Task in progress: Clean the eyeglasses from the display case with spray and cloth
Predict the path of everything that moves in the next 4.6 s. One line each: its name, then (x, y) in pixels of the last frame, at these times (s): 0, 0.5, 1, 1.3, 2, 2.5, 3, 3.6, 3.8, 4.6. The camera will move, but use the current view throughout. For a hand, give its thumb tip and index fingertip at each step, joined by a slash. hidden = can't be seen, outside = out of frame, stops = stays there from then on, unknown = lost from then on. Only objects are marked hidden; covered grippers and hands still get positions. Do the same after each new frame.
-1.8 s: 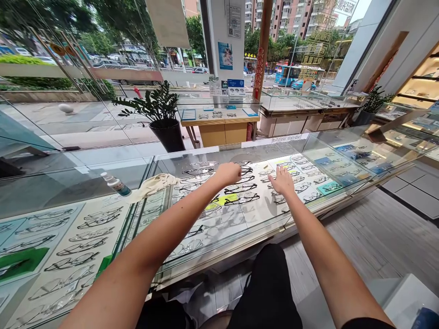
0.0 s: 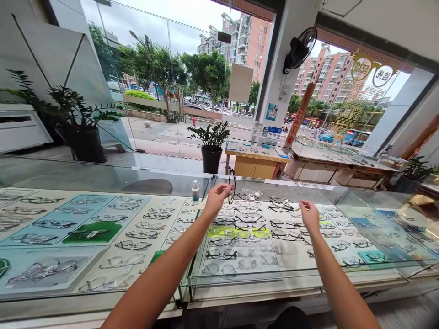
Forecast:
black half-rim eyeglasses: (232, 186) (234, 188) (237, 188) (239, 189) (238, 190) (235, 191) (232, 187) (242, 186) (241, 192) (226, 189)
left hand: (233, 186)/(231, 189) (235, 189)/(234, 191) (236, 190)/(235, 192) (236, 191)/(235, 194) (236, 191)/(235, 193) (228, 185)/(227, 186) (233, 188)/(232, 190) (240, 194)/(238, 196) (237, 190)/(235, 192) (222, 188)/(219, 191)
right hand: (301, 203)/(299, 201) (236, 193)/(236, 195) (247, 189)/(247, 191) (261, 184)/(260, 180) (242, 195)/(238, 189) (246, 194)/(242, 189) (237, 198)/(238, 189) (235, 199)/(234, 193) (252, 203)/(249, 200) (288, 221)/(286, 222)

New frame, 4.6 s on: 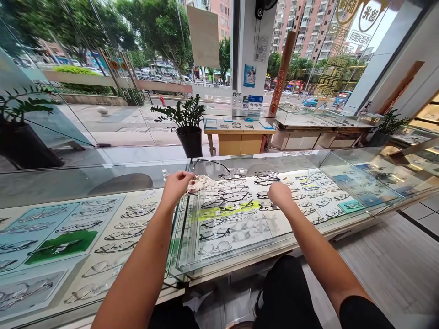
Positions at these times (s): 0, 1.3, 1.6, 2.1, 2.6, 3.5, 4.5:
black half-rim eyeglasses: (201, 174) (200, 173) (200, 171) (199, 171) (204, 174) (207, 176) (214, 171)
round black eyeglasses with a tag: (268, 179) (257, 162) (262, 157) (259, 154) (267, 184) (266, 177) (266, 177)
left hand: (196, 174)/(194, 177) (195, 173)/(193, 177) (195, 173)/(193, 178) (196, 174)/(194, 178) (199, 174)/(198, 178) (202, 175)/(200, 178) (211, 175)/(213, 176)
right hand: (273, 194)/(271, 195) (265, 160)/(255, 165) (274, 152)/(263, 158) (272, 151)/(259, 159) (275, 185)/(272, 187) (278, 196)/(275, 195) (209, 180)/(209, 178)

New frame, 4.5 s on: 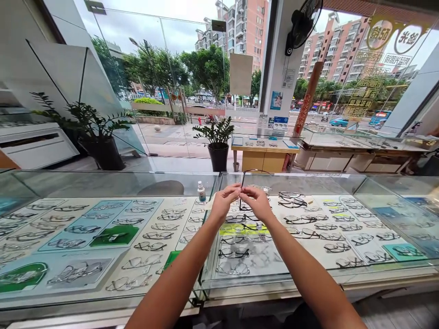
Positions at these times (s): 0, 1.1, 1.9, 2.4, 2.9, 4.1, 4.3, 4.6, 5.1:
black half-rim eyeglasses: (244, 186) (254, 188) (243, 196) (251, 192) (254, 191) stops
small spray bottle: (202, 192) (218, 191) (233, 197) (234, 197) (237, 200) (199, 194) (193, 194) stops
left hand: (241, 190)/(242, 191) (213, 177)/(222, 192) (233, 186)/(232, 202) (238, 190)/(234, 205) (245, 197)/(236, 208) (211, 188)/(199, 179) (234, 201)/(232, 195) (230, 199)/(228, 200) (229, 183)/(224, 177)
right hand: (239, 195)/(238, 192) (250, 191)/(249, 195) (240, 201)/(239, 205) (248, 193)/(247, 196) (252, 189)/(250, 193) stops

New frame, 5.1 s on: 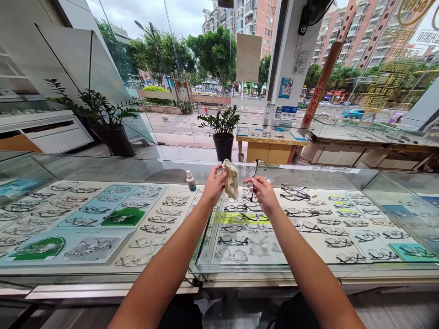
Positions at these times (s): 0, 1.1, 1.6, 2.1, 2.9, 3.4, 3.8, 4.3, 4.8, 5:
black half-rim eyeglasses: (254, 180) (243, 186) (244, 185) (244, 186) (256, 177) (252, 182) (249, 185) (250, 182) (258, 175) (257, 172)
cream cleaning cloth: (230, 179) (228, 177) (227, 179) (228, 181) (238, 193) (240, 194) (239, 192) (239, 191) (222, 186) (221, 185)
left hand: (228, 172)/(223, 166) (242, 182)/(242, 180) (239, 179)/(239, 176) (240, 179)/(239, 176) (247, 185)/(252, 190) (249, 184)/(254, 184) (246, 181)/(251, 184) (245, 180)/(249, 183) (216, 166)/(222, 172) (219, 171)/(224, 176)
right hand: (252, 179)/(250, 182) (241, 190)/(237, 193) (242, 187)/(240, 191) (243, 187)/(240, 191) (257, 177)/(254, 179) (251, 180)/(248, 181) (250, 180)/(247, 182) (250, 180)/(247, 180) (261, 174)/(259, 176) (261, 174)/(259, 178)

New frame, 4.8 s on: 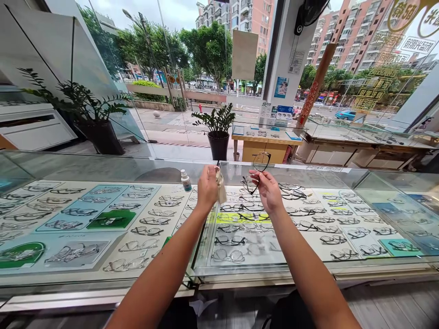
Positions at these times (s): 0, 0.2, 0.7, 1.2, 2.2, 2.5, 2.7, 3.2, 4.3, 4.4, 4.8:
black half-rim eyeglasses: (257, 175) (256, 172) (250, 174) (241, 179) (242, 172) (243, 164) (250, 134) (248, 124) (253, 127) stops
left hand: (214, 166)/(220, 172) (216, 171)/(221, 176) (222, 180)/(221, 169) (242, 184)/(235, 169) (237, 179)/(223, 164) (237, 170)/(220, 153) (241, 146)/(217, 121) (242, 139)/(215, 111) (245, 137)/(226, 116) stops
right hand: (260, 174)/(257, 176) (260, 174)/(257, 178) (259, 176)/(256, 180) (253, 181)/(250, 186) (251, 180)/(262, 166) (252, 172)/(266, 156) (264, 148)/(282, 126) (264, 139)/(283, 114) stops

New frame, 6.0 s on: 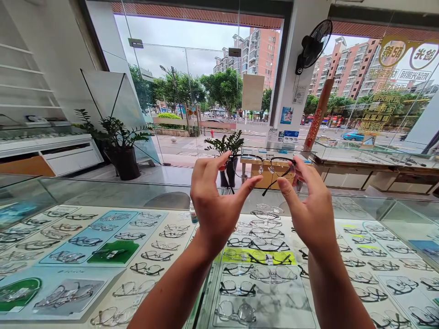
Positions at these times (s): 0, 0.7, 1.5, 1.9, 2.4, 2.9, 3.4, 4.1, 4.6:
black half-rim eyeglasses: (264, 166) (264, 166) (268, 166) (266, 166) (266, 165) (267, 165) (270, 166) (267, 169) (267, 179)
left hand: (260, 176)/(233, 154) (259, 175)/(235, 154) (260, 175)/(240, 156) (259, 175)/(238, 155) (259, 174)/(238, 154) (256, 175)/(235, 151) (259, 175)/(238, 152) (260, 179)/(250, 152) (265, 192)/(263, 160)
right hand: (280, 180)/(290, 155) (279, 180)/(288, 158) (282, 176)/(296, 155) (281, 177)/(296, 155) (281, 178)/(296, 154) (306, 165)/(299, 159) (307, 163)/(297, 160) (293, 169)/(290, 165) (275, 185)/(275, 189)

